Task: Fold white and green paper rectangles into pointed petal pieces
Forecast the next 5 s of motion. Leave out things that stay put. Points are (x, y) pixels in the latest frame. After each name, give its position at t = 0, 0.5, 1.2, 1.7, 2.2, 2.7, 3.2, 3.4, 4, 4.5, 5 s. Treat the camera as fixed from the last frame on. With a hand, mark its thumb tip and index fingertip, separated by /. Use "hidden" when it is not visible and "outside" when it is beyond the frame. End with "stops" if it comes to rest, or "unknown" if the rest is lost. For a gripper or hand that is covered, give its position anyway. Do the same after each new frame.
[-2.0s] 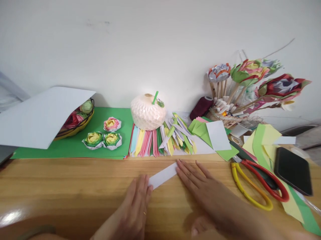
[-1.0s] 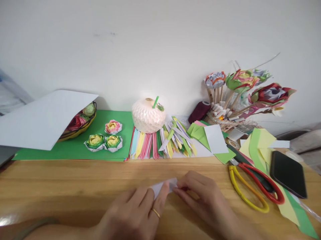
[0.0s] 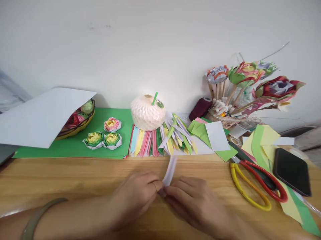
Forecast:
white folded paper: (169, 175) (171, 175) (171, 176) (172, 170) (163, 176) (166, 198) (172, 203) (172, 203) (172, 205) (172, 207) (173, 204)
left hand: (159, 185)/(163, 191) (157, 182)/(158, 187) (159, 191)/(159, 196) (161, 187)/(158, 194) (153, 181)/(155, 180) (157, 178)/(156, 180) (161, 184)/(163, 183) (162, 182)/(163, 181) (163, 180)/(163, 180) (159, 183)/(164, 180) (158, 182)/(164, 181)
right hand: (170, 196)/(166, 199) (169, 188)/(171, 196) (170, 184)/(168, 189) (169, 181)/(168, 186) (172, 195)/(162, 190) (165, 208)/(160, 202) (172, 176)/(174, 180) (172, 176)/(174, 181) (173, 185)/(166, 183) (172, 184)/(166, 186) (190, 191)/(185, 200)

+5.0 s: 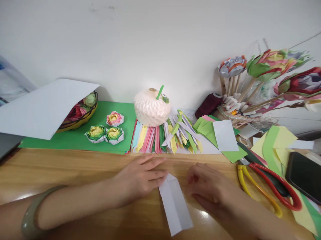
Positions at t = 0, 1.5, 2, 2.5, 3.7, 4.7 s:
white folded paper: (175, 204) (171, 172) (171, 171) (172, 172) (178, 198) (178, 199)
left hand: (160, 180)/(166, 179) (162, 195)/(158, 199) (163, 193)/(164, 193) (163, 188)/(161, 187) (163, 185)/(163, 183) (162, 184)/(168, 179)
right hand: (194, 192)/(187, 201) (176, 181)/(178, 189) (176, 181)/(178, 189) (180, 187)/(172, 192) (178, 178)/(172, 179) (179, 184)/(173, 188)

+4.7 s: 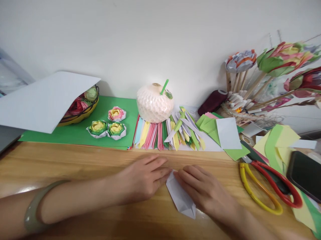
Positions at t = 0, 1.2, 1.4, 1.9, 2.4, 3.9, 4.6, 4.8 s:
white folded paper: (181, 195) (169, 163) (170, 165) (170, 165) (170, 166) (168, 163) stops
left hand: (165, 180)/(171, 175) (159, 182)/(160, 176) (159, 178)/(157, 176) (162, 170)/(159, 172) (161, 169)/(158, 173) (161, 164)/(159, 171) (158, 163)/(158, 172) (158, 163)/(157, 170)
right hand: (183, 181)/(176, 184) (194, 174)/(186, 173) (188, 171)/(182, 168) (183, 175)/(178, 169) (183, 176)/(180, 174) (182, 165)/(181, 172) stops

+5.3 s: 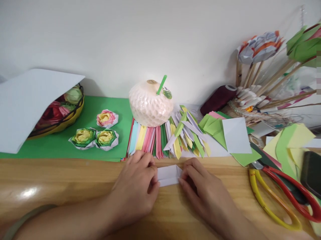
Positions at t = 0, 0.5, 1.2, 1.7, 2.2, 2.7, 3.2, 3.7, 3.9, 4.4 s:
white folded paper: (168, 175) (169, 176) (166, 180) (167, 184) (162, 199) (173, 179) (174, 183) (175, 182) (175, 182) (175, 178)
left hand: (155, 178)/(153, 186) (153, 180)/(164, 180) (155, 208)/(159, 202) (155, 213)/(151, 204) (160, 186)/(169, 175) (159, 178)/(165, 181) (165, 186)/(165, 182) (166, 185)/(165, 186) (164, 183)/(164, 186) (164, 178)/(166, 185)
right hand: (184, 177)/(183, 183) (186, 179)/(180, 181) (190, 195)/(176, 185) (199, 203)/(183, 199) (176, 233)/(157, 227) (192, 181)/(183, 174) (191, 188)/(182, 182) (192, 190)/(191, 192) (192, 185)/(189, 190) (192, 184)/(190, 189)

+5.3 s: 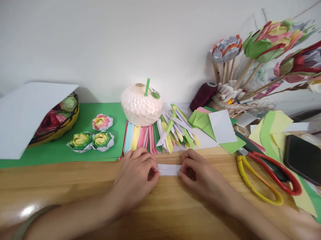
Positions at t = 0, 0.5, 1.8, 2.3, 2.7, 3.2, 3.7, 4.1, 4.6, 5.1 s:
white folded paper: (168, 170) (173, 167) (176, 169) (178, 169) (170, 176) (169, 179) (165, 177) (164, 175) (171, 170) (167, 172)
left hand: (156, 169)/(156, 173) (157, 172)/(173, 168) (169, 205)/(175, 181) (170, 206)/(175, 181) (168, 210)/(170, 185) (163, 199)/(163, 191) (160, 183)/(161, 186) (155, 172)/(155, 174) (160, 176)/(169, 168) (151, 181)/(162, 175)
right hand: (184, 170)/(184, 177) (184, 165)/(184, 171) (184, 162)/(186, 170) (191, 166)/(180, 158) (177, 215)/(169, 166) (182, 186)/(176, 170) (177, 181)/(176, 183) (172, 167)/(171, 172) (173, 162)/(175, 164) (176, 160)/(175, 164)

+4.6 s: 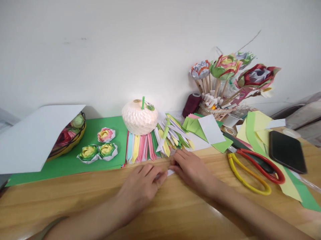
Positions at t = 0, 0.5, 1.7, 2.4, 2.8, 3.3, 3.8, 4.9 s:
white folded paper: (170, 173) (166, 174) (161, 179) (162, 171) (164, 170) (167, 169) (166, 166) (153, 140)
left hand: (160, 178)/(168, 171) (153, 183)/(162, 177) (144, 183)/(156, 180) (160, 176)/(158, 179) (161, 170)/(161, 175) (159, 171)/(163, 171) (154, 163)/(156, 163) (155, 173)/(159, 169)
right hand: (171, 165)/(173, 167) (174, 162)/(173, 167) (182, 193)/(168, 173) (169, 181)/(163, 180) (169, 171)/(170, 180) (182, 173)/(171, 173) (180, 167)/(176, 166) (213, 131)/(219, 132)

